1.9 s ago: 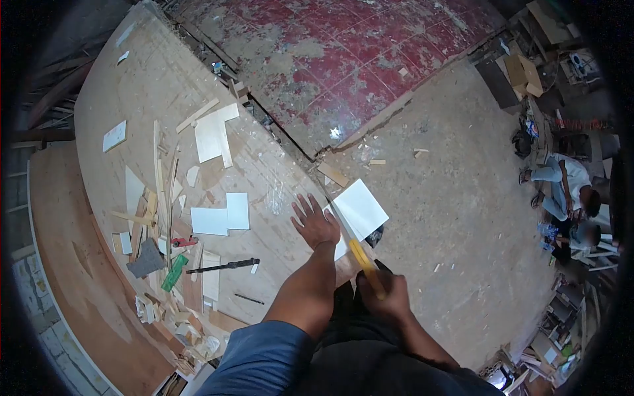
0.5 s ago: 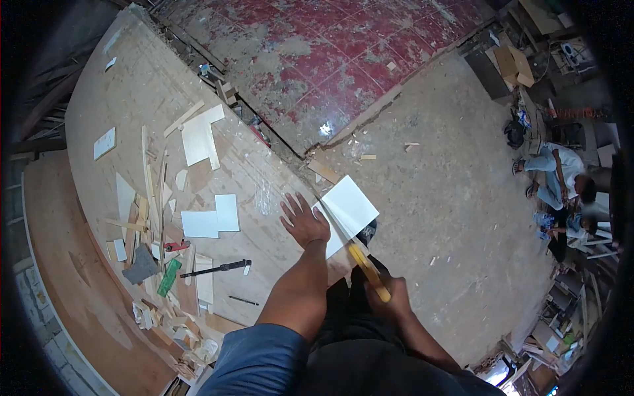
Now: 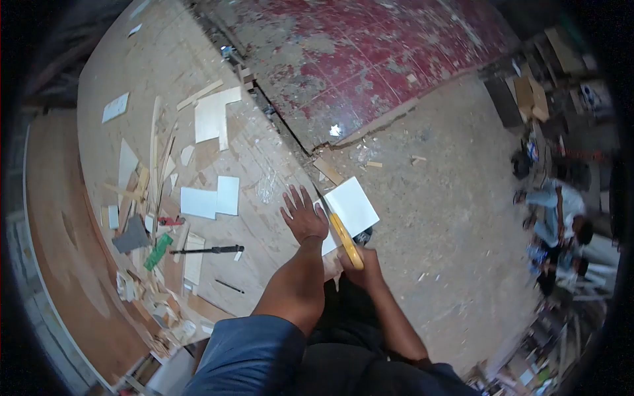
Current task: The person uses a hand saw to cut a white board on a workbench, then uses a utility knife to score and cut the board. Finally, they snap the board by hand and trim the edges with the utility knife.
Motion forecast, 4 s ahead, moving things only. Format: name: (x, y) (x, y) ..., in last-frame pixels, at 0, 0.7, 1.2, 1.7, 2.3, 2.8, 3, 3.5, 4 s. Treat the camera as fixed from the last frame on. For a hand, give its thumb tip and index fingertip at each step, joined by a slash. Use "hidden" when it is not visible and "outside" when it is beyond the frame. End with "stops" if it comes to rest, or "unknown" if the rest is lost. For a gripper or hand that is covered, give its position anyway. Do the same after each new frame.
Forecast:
hand saw with yellow handle: (336, 220) (344, 235) (346, 234) (343, 233) (335, 220) (333, 212) (339, 222) (331, 213) (332, 218)
right hand: (340, 258)/(347, 260) (350, 267)/(358, 275) (356, 265)/(364, 273) (351, 266)/(362, 275) (340, 251)/(350, 260) (342, 242)/(346, 249) (346, 258)/(353, 265) (338, 242)/(345, 251) (340, 250)/(346, 257)

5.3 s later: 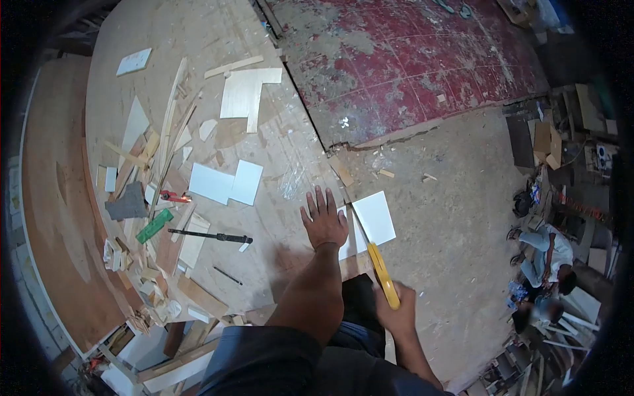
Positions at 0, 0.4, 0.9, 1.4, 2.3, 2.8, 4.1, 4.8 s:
hand saw with yellow handle: (371, 247) (370, 252) (372, 257) (370, 262) (359, 231) (369, 254) (375, 260) (361, 226)
right hand: (376, 284)/(379, 294) (374, 291)/(378, 299) (376, 295)/(381, 305) (373, 300)/(377, 310) (358, 271)/(360, 281) (377, 298)/(384, 310) (382, 303)/(388, 315) (368, 248)/(377, 264)

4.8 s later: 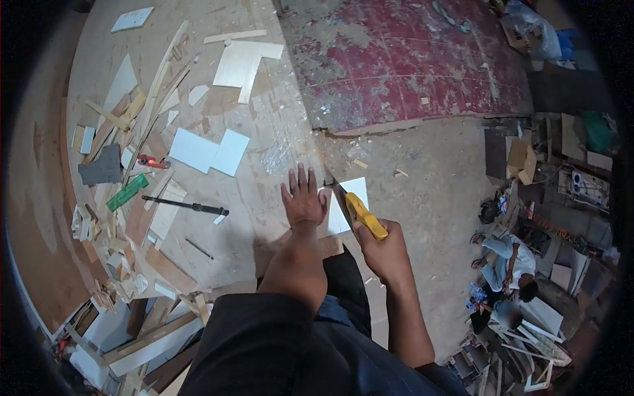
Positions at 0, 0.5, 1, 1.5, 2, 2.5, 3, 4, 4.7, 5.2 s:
hand saw with yellow handle: (350, 202) (342, 193) (344, 202) (350, 207) (363, 252) (359, 265) (360, 264) (357, 248) (370, 252) (451, 274)
white rectangular board: (340, 207) (339, 207) (339, 211) (341, 211) (347, 239) (343, 243) (343, 243) hidden (345, 241) (344, 243)
left hand: (320, 193)/(309, 169) (320, 193)/(309, 169) (322, 198)/(308, 174) (323, 193)/(309, 171) (334, 226)/(321, 204) (336, 228)/(327, 206) (332, 220)/(327, 197) unknown
right hand: (355, 223)/(362, 240) (348, 215)/(352, 225) (350, 227)/(354, 239) (351, 227)/(357, 241) (367, 281)/(371, 286) (355, 293)/(360, 296) (357, 291)/(360, 291) (355, 275)/(355, 275) (366, 284)/(369, 286) (432, 311)/(431, 318)

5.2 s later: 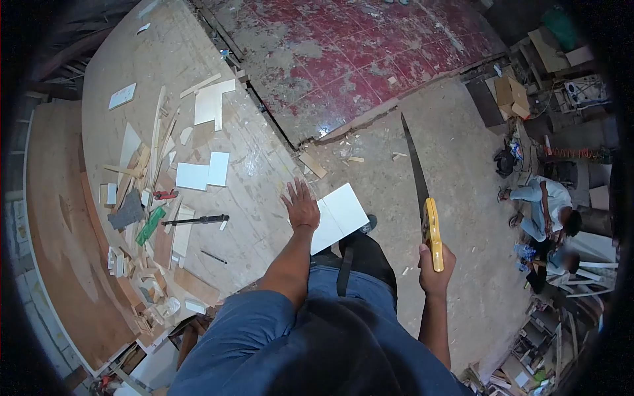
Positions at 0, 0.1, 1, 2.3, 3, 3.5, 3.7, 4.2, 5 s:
hand saw with yellow handle: (425, 198) (423, 202) (414, 215) (370, 193) (360, 188) (360, 189) (360, 189) stops
left hand: (313, 199)/(301, 182) (313, 199)/(301, 182) (312, 199)/(301, 183) (309, 200)/(304, 182) (308, 215)/(302, 225) (294, 226)/(293, 247) (294, 229)/(293, 249) (296, 229)/(294, 248) (291, 189)/(281, 179)
right hand: (421, 246)/(425, 255) (424, 250)/(426, 258) (413, 261)/(417, 269) (357, 218)/(367, 219) (351, 216)/(358, 216) (351, 217)/(357, 218) (349, 217)/(357, 215) (351, 215)/(357, 215) (349, 212)/(357, 212)

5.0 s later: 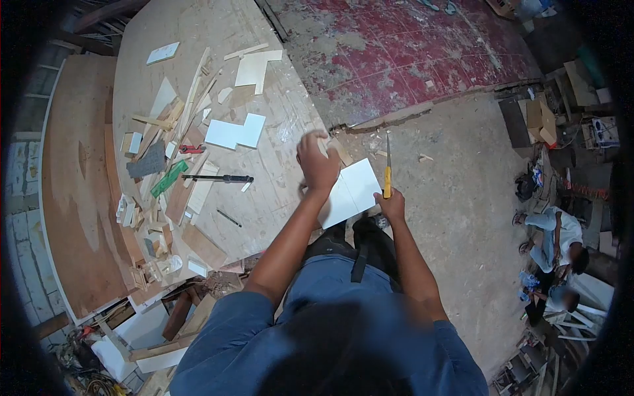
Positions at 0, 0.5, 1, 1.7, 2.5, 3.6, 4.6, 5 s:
hand saw with yellow handle: (387, 168) (391, 173) (394, 171) (399, 166) (356, 182) (361, 195) (360, 187) (361, 187)
left hand: (328, 151)/(321, 139) (343, 195)/(321, 174) (344, 185)/(324, 166) (341, 175)/(326, 157) (339, 172)/(330, 154) stops
right hand: (375, 194)/(383, 195) (379, 198)/(386, 198) (381, 195)/(389, 197) (385, 191)/(391, 192) (358, 209)/(364, 215) (362, 228)/(369, 235) (361, 213)/(364, 223) (361, 213)/(364, 221)

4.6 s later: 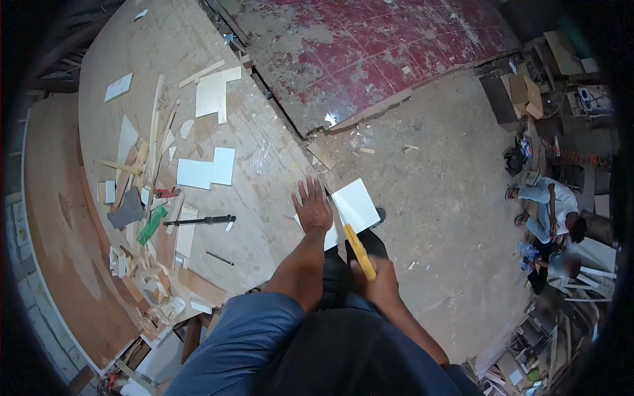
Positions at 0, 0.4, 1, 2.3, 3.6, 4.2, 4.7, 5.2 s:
hand saw with yellow handle: (349, 230) (350, 230) (334, 209) (349, 227) (334, 208) (335, 209) (336, 203) (341, 210)
right hand: (353, 260)/(357, 266) (353, 259)/(358, 264) (335, 236)/(345, 243) (353, 256)/(360, 263) (339, 236)/(347, 241) (341, 241)/(349, 249) (342, 230)/(348, 237) (348, 238)/(355, 246)

